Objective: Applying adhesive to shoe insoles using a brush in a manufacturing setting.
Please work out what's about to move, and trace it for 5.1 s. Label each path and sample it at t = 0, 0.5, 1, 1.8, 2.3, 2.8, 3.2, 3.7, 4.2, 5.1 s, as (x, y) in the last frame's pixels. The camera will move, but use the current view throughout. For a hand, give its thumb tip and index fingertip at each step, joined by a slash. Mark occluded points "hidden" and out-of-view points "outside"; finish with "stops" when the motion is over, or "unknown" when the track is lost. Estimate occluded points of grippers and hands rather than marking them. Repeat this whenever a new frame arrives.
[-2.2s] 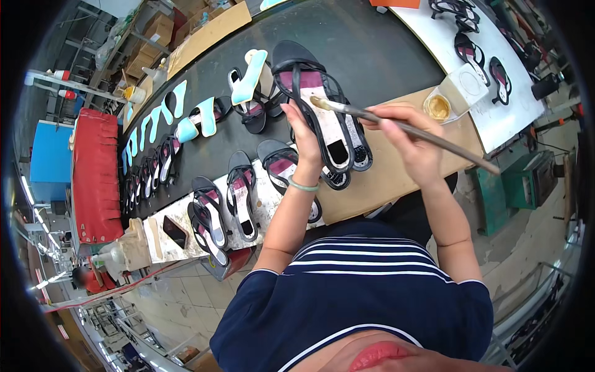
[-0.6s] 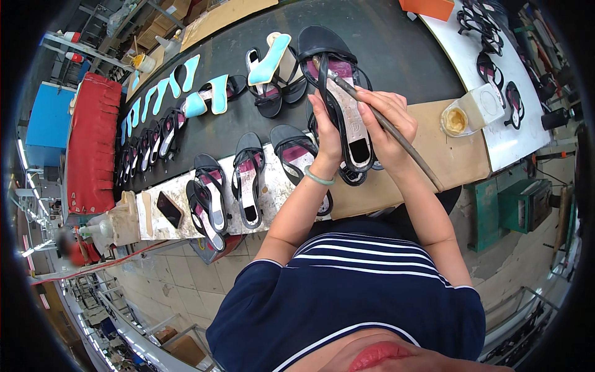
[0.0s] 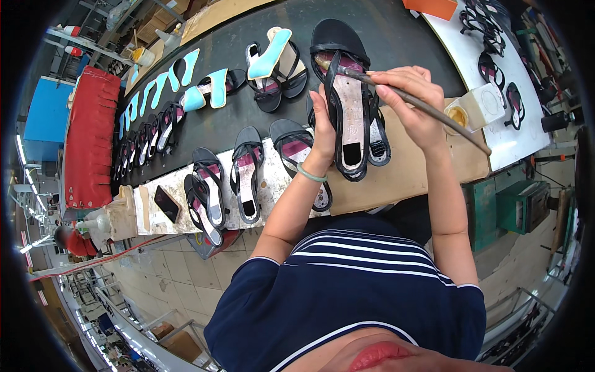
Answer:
long-handled glue brush: (407, 98) (429, 101) (415, 137) (437, 88) (425, 120) (401, 162) (410, 169) (438, 124) (430, 77) (430, 88)
black strappy sandal with black heel cutout: (344, 98) (342, 94) (328, 88) (347, 95) (332, 89) (321, 83) (324, 84) (343, 83) (359, 86) (370, 119)
left hand: (308, 89)/(346, 80) (297, 89)/(337, 74) (282, 82)/(318, 58) (301, 83)/(346, 69) (282, 79)/(328, 59) (271, 75)/(310, 54) (274, 73)/(311, 54) (294, 57)/(343, 56) (331, 42)/(381, 68) (366, 61)/(405, 90)
right hand: (380, 88)/(377, 80) (390, 93)/(388, 89) (386, 121)/(386, 117) (407, 81)/(400, 78) (393, 108)/(392, 106) (383, 148)/(381, 144) (389, 159)/(388, 155) (402, 135)/(401, 132) (400, 125)/(394, 120) (433, 115)/(409, 118)

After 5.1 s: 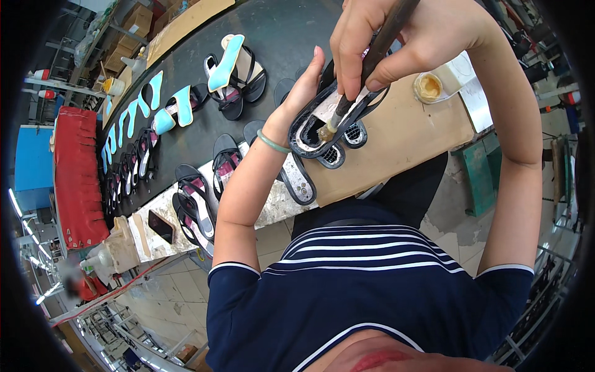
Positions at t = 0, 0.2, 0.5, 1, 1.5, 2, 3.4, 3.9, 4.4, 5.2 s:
long-handled glue brush: (372, 58) (380, 58) (391, 59) (413, 53) (392, 56) (446, 87) (375, 93) (332, 84) (318, 49) (322, 36)
black strappy sandal with black heel cutout: (335, 104) (333, 109) (336, 111) (341, 112) (287, 106) (181, 153) (179, 147) stops
pair of black sandals with grid heels: (344, 144) (344, 144) (344, 144) (344, 144) (344, 144) (344, 144) (344, 144) (308, 122) (312, 79) (294, 45)
left hand: (319, 48)/(365, 69) (310, 49)/(362, 58) (317, 52)/(368, 70) (319, 59)/(366, 78) (252, 83)/(298, 90) (174, 147)/(177, 150) (209, 204)/(210, 202) (190, 225)/(191, 219) (199, 206)/(200, 200) (184, 210)/(183, 204)
right hand: (382, 84)/(357, 94) (392, 78)/(362, 87) (404, 79)/(378, 84) (417, 75)/(397, 80) (418, 49)/(396, 41) (457, 83)/(446, 79) (373, 100)/(386, 106) (316, 102)/(340, 93) (324, 64)/(333, 65) (302, 28)/(304, 29)

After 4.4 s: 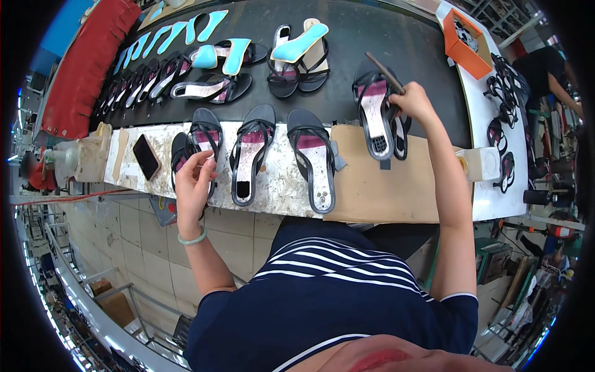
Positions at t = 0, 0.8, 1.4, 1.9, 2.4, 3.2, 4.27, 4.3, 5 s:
long-handled glue brush: (395, 84) (395, 72) (382, 50) (409, 123) (501, 209) (503, 195) (431, 134) (430, 136) (499, 195)
pair of black sandals with grid heels: (381, 107) (370, 66) (361, 66) stops
pair of black sandals with grey heel pads: (197, 147) (197, 147) (197, 147) (190, 154) (399, 70) (423, 83) stops
left hand: (212, 160)/(214, 155) (190, 155)/(191, 148) (171, 183)/(171, 181) (187, 152)/(180, 164) (401, 58)/(386, 61) (423, 73)/(415, 72) (207, 136)/(214, 140) (209, 141)/(217, 147) (274, 163)/(293, 169)
right hand: (392, 99)/(398, 104) (384, 55)/(383, 57) (358, 38)/(357, 46) (392, 128)/(389, 138) (493, 191)/(479, 189) (491, 189)/(479, 187) (418, 109)/(410, 113) (416, 112)/(409, 115) (495, 177)/(486, 176)

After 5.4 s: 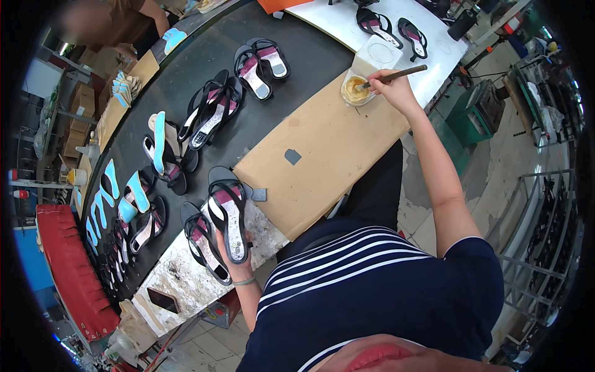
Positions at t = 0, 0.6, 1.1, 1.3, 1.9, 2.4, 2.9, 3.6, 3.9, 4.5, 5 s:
long-handled glue brush: (390, 77) (395, 77) (392, 89) (414, 48) (325, 125) (305, 130) (304, 128) (304, 123) (304, 124) (298, 125) (310, 102)
black strappy sandal with screws in heel: (229, 214) (206, 160) (249, 131) (262, 124) (272, 119) (259, 119) (257, 121) (258, 121) (259, 121) (264, 120) (269, 122)
left hand: (216, 229)/(227, 216) (188, 173)/(202, 148) (226, 136)/(243, 118) (234, 127)/(253, 108) (246, 122)/(264, 104) (234, 128)/(252, 105) (233, 131)/(253, 107) (234, 131)/(254, 108) (235, 130)/(253, 106) (239, 129)/(259, 109) (243, 129)/(267, 106)
right hand: (372, 81)/(370, 79) (388, 73)/(379, 74) (413, 87)/(400, 82) (444, 70)/(430, 52) (301, 119)/(297, 110) (286, 120)/(282, 110) (283, 120)/(280, 111) (282, 118)/(279, 109) (279, 119)/(276, 110) (273, 122)/(269, 113) (280, 110)/(272, 103)

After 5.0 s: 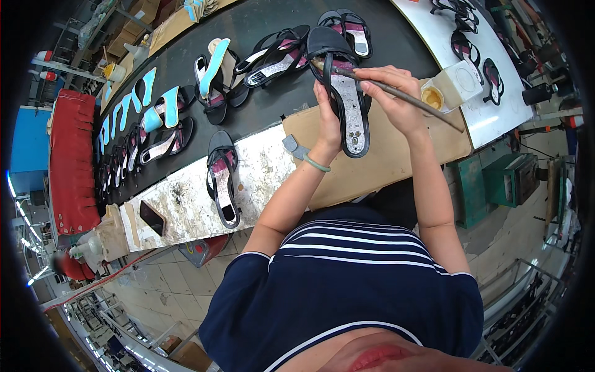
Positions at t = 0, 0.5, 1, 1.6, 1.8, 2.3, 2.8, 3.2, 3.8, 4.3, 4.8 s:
long-handled glue brush: (395, 92) (414, 101) (373, 115) (363, 124) (362, 129) (353, 135) (360, 141) (374, 150) (486, 117) (486, 108) (454, 147)
black strappy sandal with screws in heel: (341, 91) (336, 90) (325, 89) (314, 90) (309, 89) (300, 85) (297, 84) (299, 85) (293, 86) (291, 93) (294, 93)
left hand: (315, 86)/(345, 76) (308, 86)/(329, 73) (300, 89)/(328, 74) (297, 95)/(308, 77) (296, 98)/(305, 81) (299, 105)/(294, 88) (307, 107)/(286, 90) (296, 114)/(283, 91) (270, 86)/(290, 72) (266, 91)/(285, 76) (267, 91)/(285, 76)
right hand: (364, 85)/(359, 75) (383, 95)/(380, 84) (356, 101)/(358, 90) (348, 104)/(353, 92) (346, 103)/(349, 93) (338, 110)/(346, 104) (342, 113)/(348, 110) (354, 122)/(357, 121) (470, 109)/(467, 101) (467, 102)/(462, 98) (463, 145)/(455, 141)

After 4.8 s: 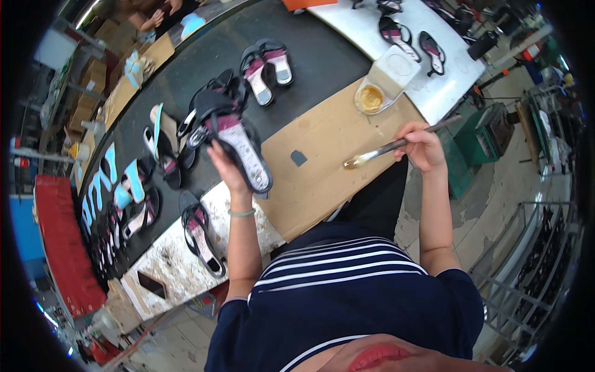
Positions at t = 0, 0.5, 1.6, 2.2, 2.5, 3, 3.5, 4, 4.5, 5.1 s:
long-handled glue brush: (402, 142) (340, 123) (332, 105) (328, 136) (329, 153) (333, 148) (301, 122) (284, 135) (287, 145) (315, 137)
black strappy sandal with screws in heel: (234, 141) (266, 136) (267, 140) (245, 128) (238, 125) (245, 127) (269, 131) (300, 153) (313, 154) (313, 166)
left hand: (208, 148)/(223, 127) (230, 139)/(258, 117) (227, 140)/(262, 121) (210, 136)/(233, 111) (205, 135)/(223, 108) (209, 129)/(235, 107) (226, 115)/(263, 98) (271, 100)/(294, 103) (294, 117)/(314, 120) (290, 123)/(315, 131)
right hand: (411, 136)/(401, 135) (315, 125)/(310, 119) (308, 113)/(301, 114) (302, 138)/(296, 136) (304, 157)/(296, 153) (309, 158)/(301, 157) (301, 142)/(288, 143) (294, 145)/(278, 151) (298, 152)/(282, 158) (328, 142)/(311, 144)

